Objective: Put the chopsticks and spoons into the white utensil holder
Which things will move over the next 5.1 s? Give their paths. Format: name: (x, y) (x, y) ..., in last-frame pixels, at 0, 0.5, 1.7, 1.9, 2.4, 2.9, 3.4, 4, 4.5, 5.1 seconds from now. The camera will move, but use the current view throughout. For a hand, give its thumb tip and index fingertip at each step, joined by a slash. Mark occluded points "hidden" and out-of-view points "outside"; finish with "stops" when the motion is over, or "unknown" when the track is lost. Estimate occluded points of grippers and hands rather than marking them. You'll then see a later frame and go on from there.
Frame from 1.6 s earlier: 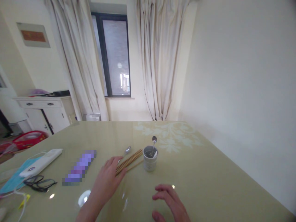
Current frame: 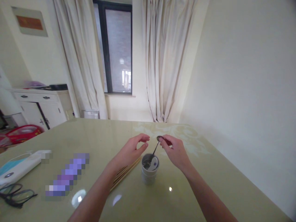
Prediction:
white utensil holder: (150, 170) (150, 170) (150, 170) (150, 170) (150, 170) (151, 173) stops
slim metal spoon: (154, 152) (155, 145) (120, 154) (122, 153) (122, 155) hidden hidden (114, 165) stops
white ceramic spoon: (154, 164) (154, 164) (154, 164) (154, 164) (154, 172) (154, 164) (153, 148) (120, 145) (116, 152) (116, 151)
left hand: (149, 143)/(150, 140) (159, 145)/(163, 138) (118, 153)/(120, 153) stops
right hand: (161, 138)/(159, 143) (164, 137)/(160, 138) (154, 159)/(153, 159) (153, 161)/(154, 160) (155, 162)/(154, 160) (157, 155)/(156, 157) (159, 144)/(158, 146) (142, 169)/(144, 152) (145, 183)/(147, 158) (146, 186)/(147, 158)

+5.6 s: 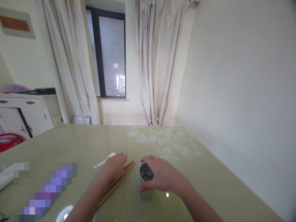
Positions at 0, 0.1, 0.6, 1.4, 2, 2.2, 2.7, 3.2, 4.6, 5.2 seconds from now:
wooden chopstick: hidden hidden hidden (143, 156) (152, 157) (148, 160) (145, 160) stops
wooden chopstick: hidden hidden hidden hidden hidden hidden hidden (135, 152) (145, 160) (145, 160)
wooden chopstick: hidden hidden hidden hidden hidden hidden hidden hidden (116, 167) (137, 162)
left hand: (124, 173)/(126, 164) (123, 176)/(125, 166) (129, 164)/(129, 163) (145, 144)/(147, 142) (131, 163)/(129, 165) (130, 164)/(129, 165) (130, 162)/(129, 164) (142, 142)/(141, 144) (129, 149)/(130, 150) (142, 143)/(143, 142)
right hand: (139, 193)/(141, 163) (140, 192)/(141, 162) (132, 188)/(139, 162) (147, 136)/(144, 141) (151, 141)/(150, 147) (147, 147)/(143, 148) (145, 151)/(144, 150) (146, 138)/(142, 139) (147, 141)/(148, 140) (152, 134)/(150, 137)

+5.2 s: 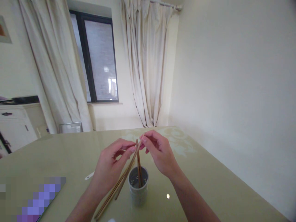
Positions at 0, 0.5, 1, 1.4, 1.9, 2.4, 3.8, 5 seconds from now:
wooden chopstick: (129, 168) (146, 157) (143, 162) (141, 162) hidden hidden hidden hidden
wooden chopstick: hidden hidden (119, 185) (113, 176) (126, 170) (146, 157) hidden hidden
wooden chopstick: hidden hidden hidden hidden hidden (112, 194) (144, 150) hidden
wooden chopstick: hidden hidden hidden hidden hidden (116, 193) (116, 193) (124, 162)
left hand: (134, 147)/(135, 146) (129, 169)/(127, 171) (126, 170)/(127, 168) (122, 157)/(124, 156) (134, 147)/(137, 145) (120, 169)/(123, 170) (130, 149)/(133, 148) (132, 150)/(134, 148)
right hand: (143, 137)/(141, 140) (148, 133)/(148, 136) (141, 144)/(140, 147) (141, 142)/(141, 145) (144, 136)/(143, 140) (148, 137)/(147, 143) (151, 133)/(151, 138) (139, 142)/(139, 148)

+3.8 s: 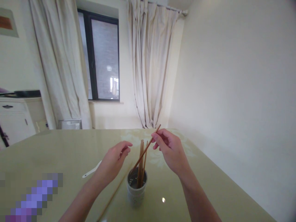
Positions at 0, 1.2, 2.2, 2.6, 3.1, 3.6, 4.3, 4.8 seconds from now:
wooden chopstick: (113, 195) (124, 162) (149, 154) (148, 158) hidden hidden hidden hidden
left hand: (130, 149)/(133, 148) (132, 151)/(134, 148) (145, 156)/(144, 152) (145, 154)/(145, 155) (145, 157)/(147, 158) (147, 162)/(148, 165) (111, 167)/(112, 166) (112, 170)/(113, 167)
right hand: (152, 134)/(152, 139) (140, 142)/(140, 149) (153, 132)/(152, 137) (148, 140)/(147, 145) (141, 149)/(144, 153) (136, 148)/(140, 154) (138, 143)/(137, 150) (140, 140)/(137, 149)

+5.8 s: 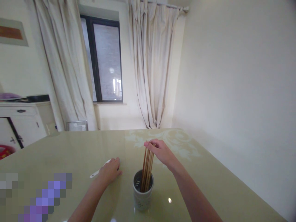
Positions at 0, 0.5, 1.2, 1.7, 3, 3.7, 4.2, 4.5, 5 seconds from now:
slim metal spoon: (103, 180) (103, 180) (103, 180) (103, 180) (103, 180) (114, 167) (115, 168) (121, 173) (130, 151)
long metal spoon: hidden hidden (113, 185) (133, 174) (140, 173) (141, 174) (141, 174) (141, 171) (142, 171)
left hand: (118, 172)/(118, 169) (124, 173)/(124, 170) (123, 168)/(123, 169) (140, 153)/(139, 153) (112, 166)/(114, 164) (113, 164)/(113, 167) (113, 167)/(113, 169) (118, 172)/(117, 174) (129, 148)/(129, 150)
right hand: (144, 142)/(146, 150) (147, 140)/(147, 144) (154, 136)/(156, 132) (141, 152)/(141, 152) (144, 160)/(143, 165) (144, 161)/(143, 167) (144, 161)/(145, 168) (143, 161)/(143, 162) (143, 150)/(145, 135)

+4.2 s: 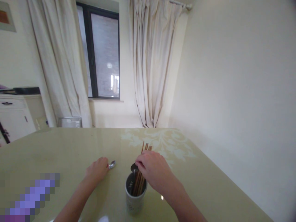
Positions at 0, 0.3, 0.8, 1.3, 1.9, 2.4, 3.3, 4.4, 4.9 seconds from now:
slim metal spoon: (107, 168) (113, 173) (118, 153) (133, 175) (145, 164) (145, 166) (146, 173) hidden hidden
white ceramic spoon: (84, 176) (84, 176) (84, 176) (84, 176) hidden hidden (128, 157) (140, 168) (138, 173)
left hand: (106, 166)/(106, 168) (111, 171)/(110, 173) (123, 148)/(122, 150) (136, 157)/(138, 155) (106, 162)/(107, 153) (103, 164)/(108, 161) (129, 147)/(128, 139) (136, 159)/(137, 151) (135, 164)/(139, 164)
right hand: (138, 162)/(138, 169) (137, 162)/(137, 162) (138, 151)/(140, 135) (146, 152)/(144, 153) (156, 144)/(154, 146) (151, 146)/(150, 149) (148, 161)/(147, 164) (145, 155)/(145, 158) (146, 162)/(145, 164)

